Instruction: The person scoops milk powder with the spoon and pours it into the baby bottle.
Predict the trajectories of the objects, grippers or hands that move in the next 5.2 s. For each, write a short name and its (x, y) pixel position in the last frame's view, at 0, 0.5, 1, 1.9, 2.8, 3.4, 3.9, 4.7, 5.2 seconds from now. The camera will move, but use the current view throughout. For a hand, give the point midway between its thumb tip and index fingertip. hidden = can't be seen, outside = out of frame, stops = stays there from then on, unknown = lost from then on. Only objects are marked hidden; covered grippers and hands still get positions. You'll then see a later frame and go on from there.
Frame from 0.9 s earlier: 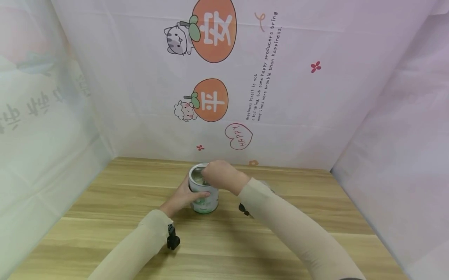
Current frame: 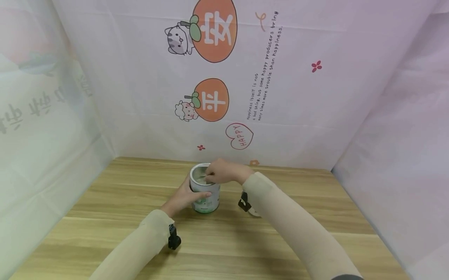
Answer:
metal measuring spoon: (208, 182) (208, 179) (211, 174) (214, 170) (227, 166) (244, 167) (255, 167) (269, 173) (272, 179)
right hand: (214, 180) (214, 174) (222, 167) (229, 166) (243, 164) (261, 165) (272, 166) (286, 172) (288, 178)

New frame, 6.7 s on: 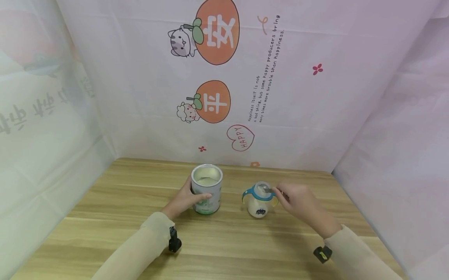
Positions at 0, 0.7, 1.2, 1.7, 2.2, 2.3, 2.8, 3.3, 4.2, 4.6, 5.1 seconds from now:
metal measuring spoon: (270, 191) (270, 191) (270, 190) (272, 186) (273, 183) (273, 182) (271, 177) (263, 174) (239, 171) (228, 171) (218, 173)
right hand: (278, 193) (280, 198) (281, 197) (287, 191) (288, 184) (288, 183) (289, 177) (281, 173) (255, 168) (244, 167) (232, 167)

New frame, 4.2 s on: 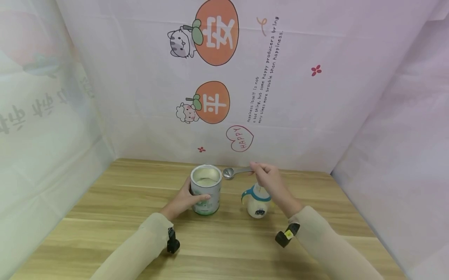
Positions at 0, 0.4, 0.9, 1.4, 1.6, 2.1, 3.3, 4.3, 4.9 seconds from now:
metal measuring spoon: (238, 171) (228, 172) (217, 173) (211, 176) (211, 177) (211, 178) (212, 179) stops
right hand: (254, 169) (243, 168) (231, 167) (222, 171) (221, 173) (219, 173) (219, 173) (222, 171) (226, 171)

